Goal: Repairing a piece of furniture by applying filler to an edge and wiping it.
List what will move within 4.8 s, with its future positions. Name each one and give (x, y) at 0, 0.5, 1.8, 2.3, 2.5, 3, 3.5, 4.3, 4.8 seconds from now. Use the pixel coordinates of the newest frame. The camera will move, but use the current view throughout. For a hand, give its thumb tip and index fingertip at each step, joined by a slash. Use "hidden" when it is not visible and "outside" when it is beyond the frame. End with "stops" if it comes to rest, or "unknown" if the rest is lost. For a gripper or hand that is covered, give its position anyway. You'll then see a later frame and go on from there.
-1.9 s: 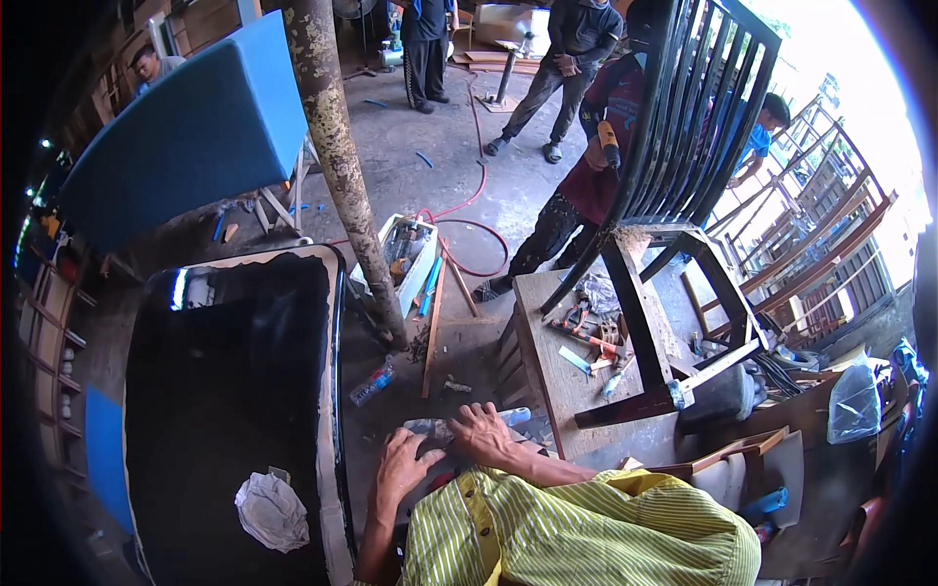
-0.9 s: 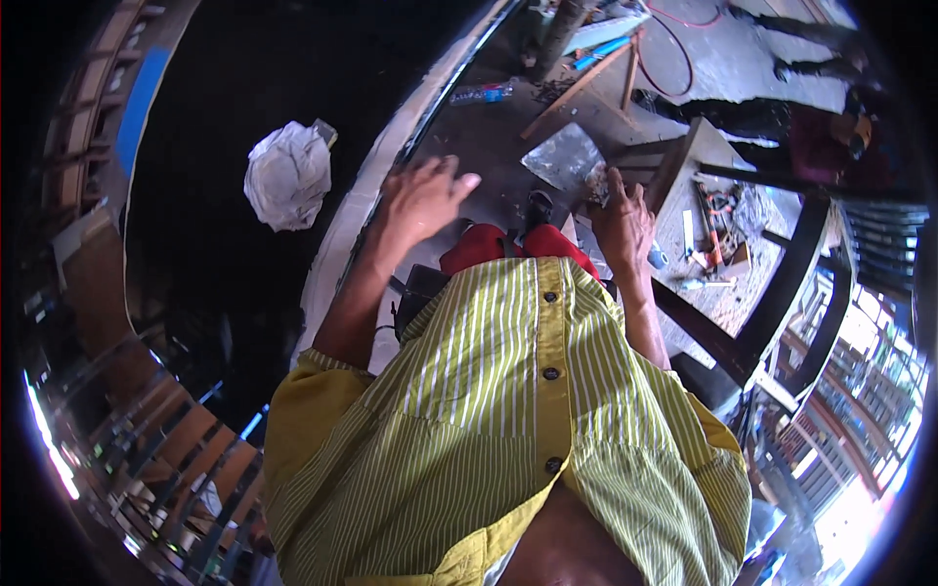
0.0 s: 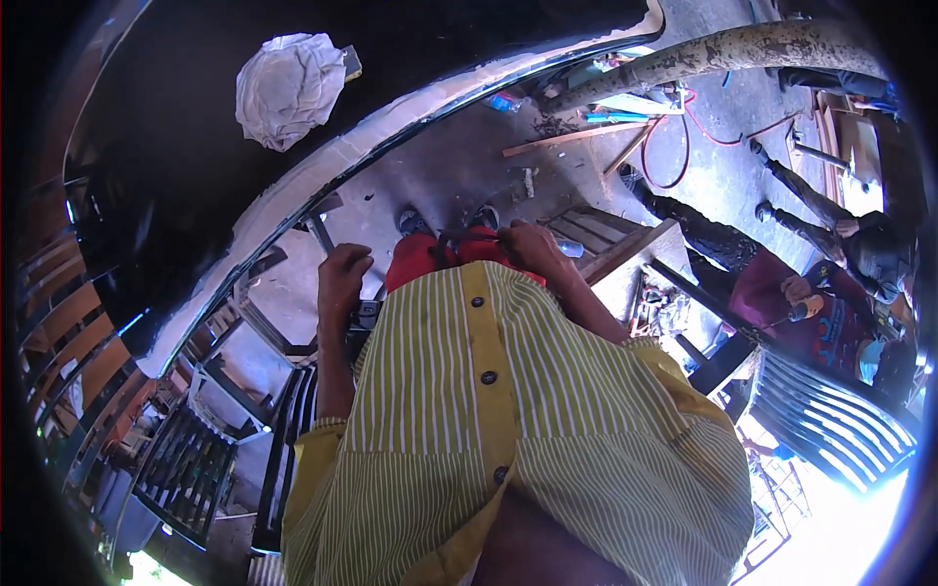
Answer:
wide metal putty knife with blue handle: (516, 237) (479, 224) (435, 96) (418, 103) (412, 105) stops
left hand: (367, 260)/(365, 250) (367, 209)/(363, 213) (418, 142)/(382, 173) (392, 135)/(384, 148) (389, 136)/(389, 133) (385, 137)/(393, 130) (390, 139)/(400, 127) stops
right hand: (502, 246)/(502, 241) (498, 234)/(495, 227) (450, 106)/(472, 114) (438, 108)/(453, 108) (437, 111)/(440, 107) (432, 113)/(443, 106) (432, 112)/(446, 107) (431, 113)/(446, 108) (437, 106)/(442, 104)

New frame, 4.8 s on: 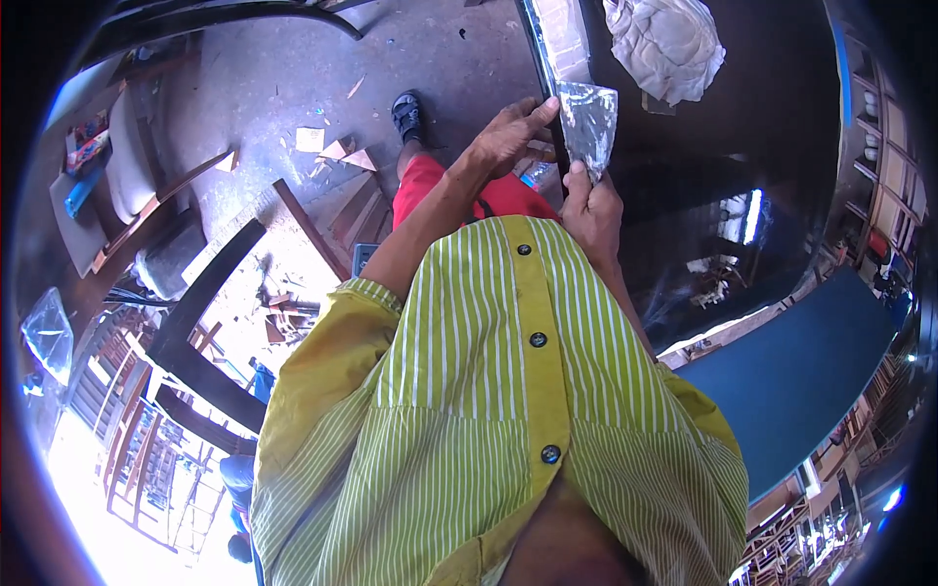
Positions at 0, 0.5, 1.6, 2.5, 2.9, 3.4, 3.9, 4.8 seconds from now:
wide metal putty knife with blue handle: (591, 139) (584, 132) (586, 124) (631, 150) (631, 147) (618, 136) (639, 147) (706, 158)
left hand: (554, 101)/(562, 115) (559, 97)/(563, 111) (555, 86)/(557, 103) (504, 48)/(505, 56) (552, 65)/(535, 65) (556, 72)/(539, 62) (547, 66)/(546, 67) (566, 179)/(556, 150)
right hand: (577, 167)/(573, 168) (575, 158)/(575, 151) (574, 145)/(569, 146) (631, 160)/(604, 174) (628, 161)/(602, 172) (606, 155)/(588, 171) (627, 161)/(607, 169) (686, 171)/(722, 169)

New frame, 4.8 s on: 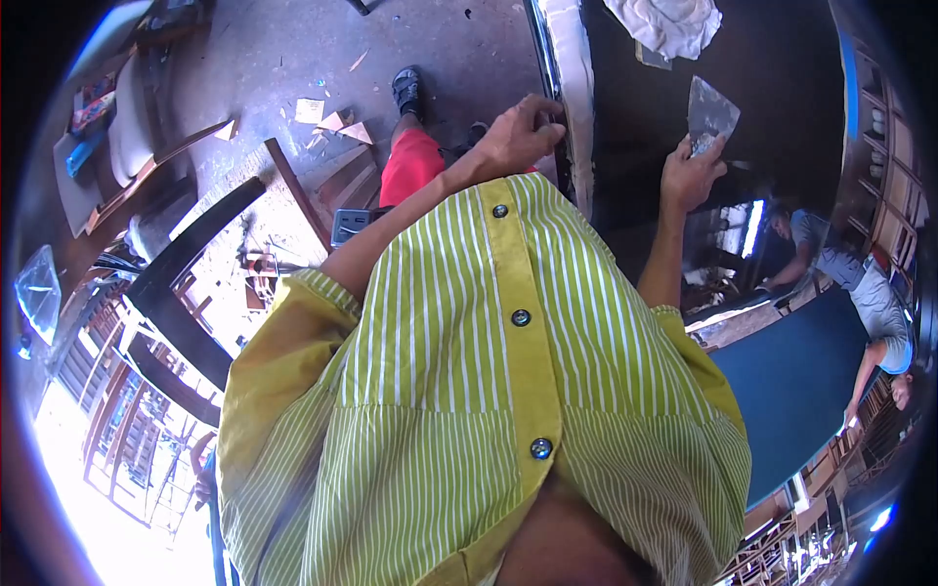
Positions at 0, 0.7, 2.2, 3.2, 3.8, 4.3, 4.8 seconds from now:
wide metal putty knife with blue handle: (708, 129) (739, 138) (715, 98) (701, 81) (705, 76) (711, 86) (710, 87)
left hand: (560, 133)/(552, 108) (548, 149)/(548, 95) (525, 5)/outside outside outside outside (523, 10)/outside
right hand: (688, 140)/(725, 141) (680, 145)/(716, 137) (687, 152)/(728, 145) (692, 155)/(731, 152) (692, 157)/(730, 152) (690, 163)/(730, 160) (688, 151)/(721, 158)

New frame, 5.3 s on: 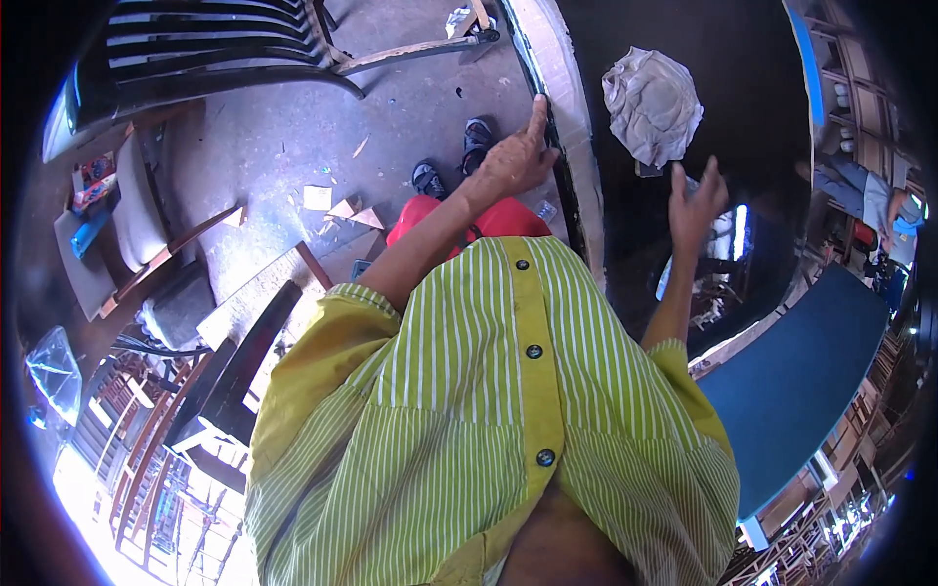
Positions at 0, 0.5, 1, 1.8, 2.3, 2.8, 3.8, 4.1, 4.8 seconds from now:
crumpled white rag: (652, 107) (565, 34) (545, 119) (579, 18) (608, 169) (668, 94) (649, 98) stops
left hand: (551, 153)/(535, 97) (556, 184)/(539, 146) (500, 146)/(491, 132) (514, 97)/(509, 85) (498, 84)/(492, 53) (553, 108)/(571, 66) outside outside outside
right hand: (673, 169)/(710, 159) (552, 63)/(580, 34) (566, 155)/(562, 125) (564, 18)/outside (620, 189)/(628, 170) (653, 102)/(680, 95) (540, 209)/(577, 220) (510, 150)/(556, 157) (505, 211)/(554, 218)

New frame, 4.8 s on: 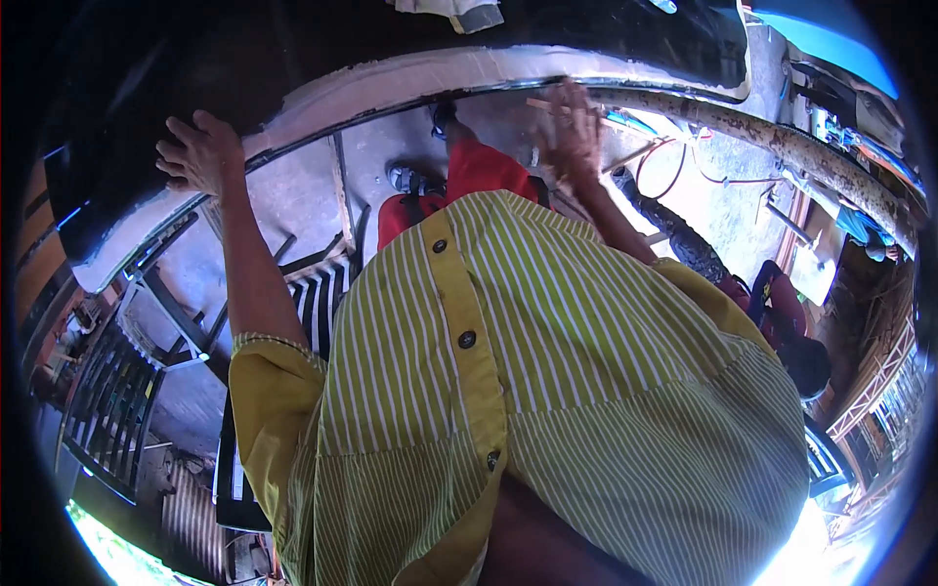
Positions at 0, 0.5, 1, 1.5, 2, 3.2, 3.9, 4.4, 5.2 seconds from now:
left hand: (195, 119)/(162, 126) (196, 113)/(165, 120) (202, 195)/(172, 198) (247, 199)/(220, 177) (307, 174)/(272, 148) (350, 166)/(323, 124) (354, 163)/(323, 121) (357, 160)/(323, 120) (425, 146)/(399, 96)
right hand: (533, 130)/(552, 87) (588, 104)/(612, 88) (634, 81)/(623, 85) (629, 76)/(622, 83) (628, 76)/(621, 82) (621, 75)/(614, 84) (467, 77)/(486, 66) stops

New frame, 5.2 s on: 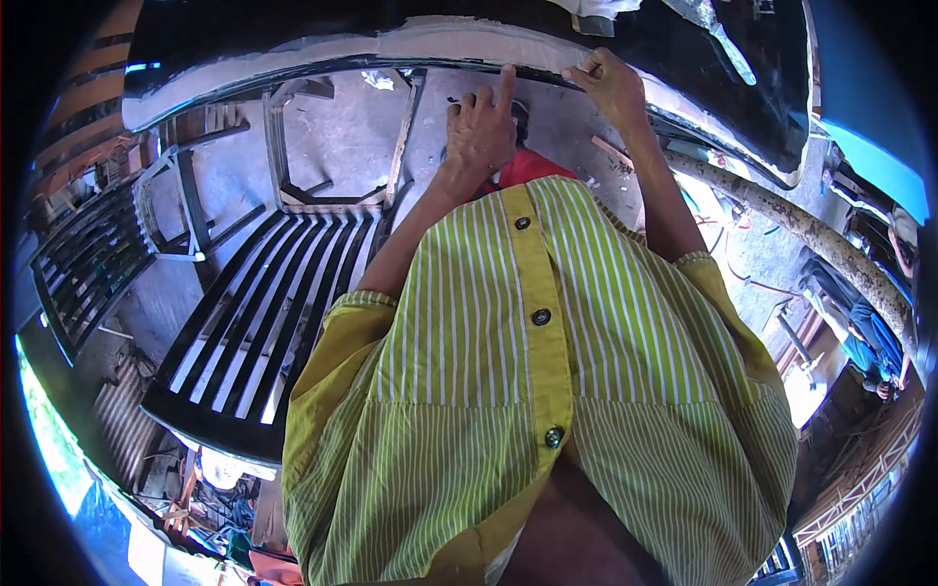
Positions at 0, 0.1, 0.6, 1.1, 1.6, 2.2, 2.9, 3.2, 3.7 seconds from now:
left hand: (509, 122)/(508, 67) (504, 120)/(496, 64) (475, 113)/(460, 60) (469, 107)/(449, 59) (473, 105)/(454, 58) (457, 110)/(441, 56) (501, 108)/(496, 59) stops
right hand: (564, 74)/(590, 71) (567, 75)/(592, 73) (569, 75)/(593, 75) (570, 75)/(593, 76) (575, 74)/(598, 76) (668, 70)/(661, 61) (650, 130)/(677, 98) (656, 134)/(676, 96) (668, 127)/(676, 99)

